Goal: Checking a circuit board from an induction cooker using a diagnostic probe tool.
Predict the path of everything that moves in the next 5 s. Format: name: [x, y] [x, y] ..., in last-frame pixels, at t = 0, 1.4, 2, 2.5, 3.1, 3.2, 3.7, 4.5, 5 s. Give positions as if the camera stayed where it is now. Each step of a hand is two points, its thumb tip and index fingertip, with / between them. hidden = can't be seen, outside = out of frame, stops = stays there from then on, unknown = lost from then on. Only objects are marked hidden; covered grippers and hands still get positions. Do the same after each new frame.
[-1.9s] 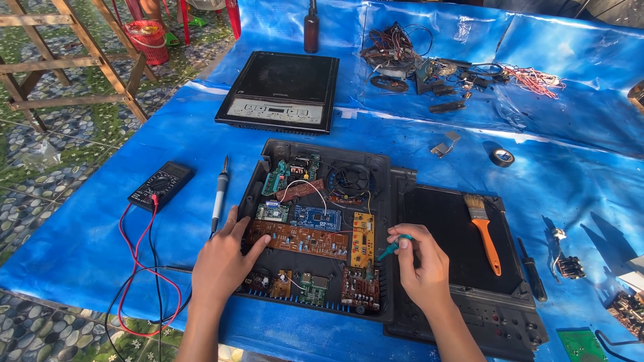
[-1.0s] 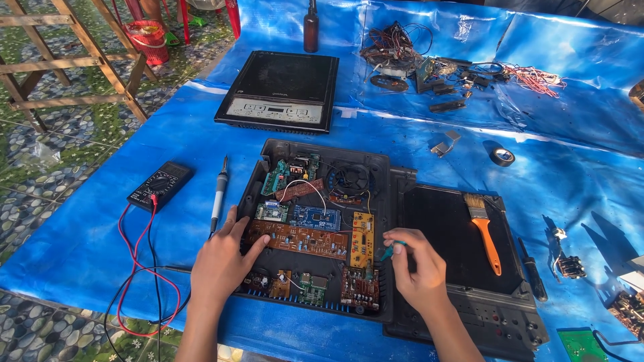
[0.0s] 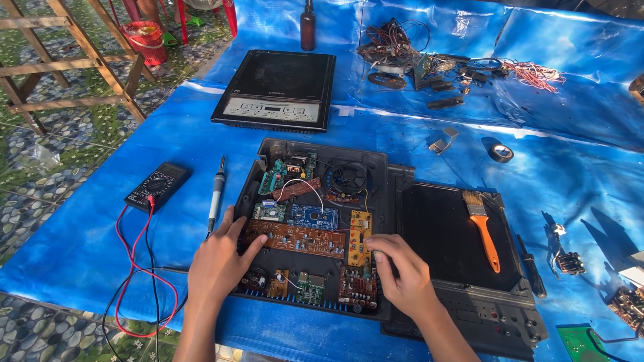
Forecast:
right hand: [380, 254]/[369, 243] [386, 246]/[379, 231] [385, 248]/[377, 234] [387, 248]/[379, 233] [386, 247]/[377, 231] [387, 248]/[377, 233] [385, 249]/[376, 234] [386, 247]/[377, 232] [392, 245]/[382, 229]

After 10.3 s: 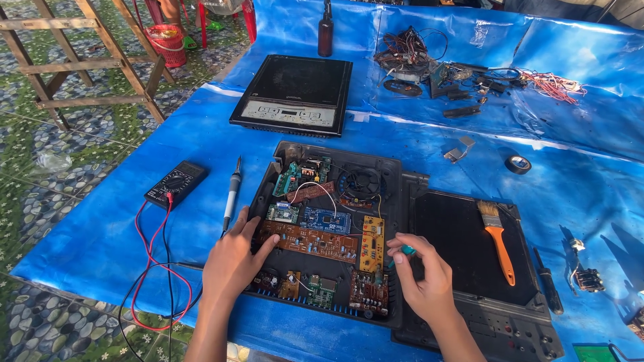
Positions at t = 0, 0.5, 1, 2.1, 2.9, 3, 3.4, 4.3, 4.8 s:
right hand: [398, 257]/[397, 238] [400, 254]/[399, 235] [405, 253]/[395, 231] [384, 261]/[394, 254] [395, 255]/[391, 233] [400, 253]/[391, 232] [405, 252]/[397, 232] stops

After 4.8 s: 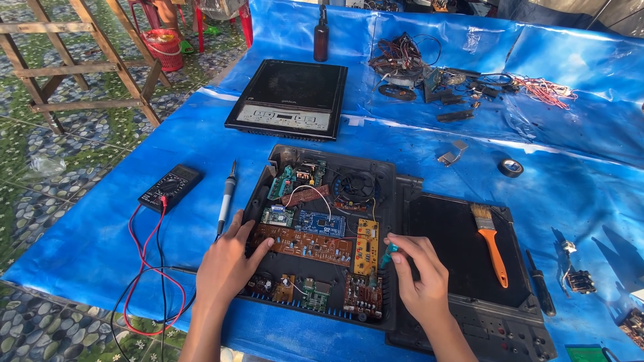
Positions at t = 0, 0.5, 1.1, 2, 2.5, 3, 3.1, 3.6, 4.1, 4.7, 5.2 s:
right hand: [394, 255]/[389, 238] [395, 256]/[388, 238] [394, 256]/[388, 238] [394, 256]/[397, 234] [394, 255]/[396, 231] [385, 258]/[389, 243] [381, 259]/[389, 251] [375, 263]/[384, 253] [390, 259]/[391, 246] [392, 257]/[389, 240] [389, 259]/[388, 239]

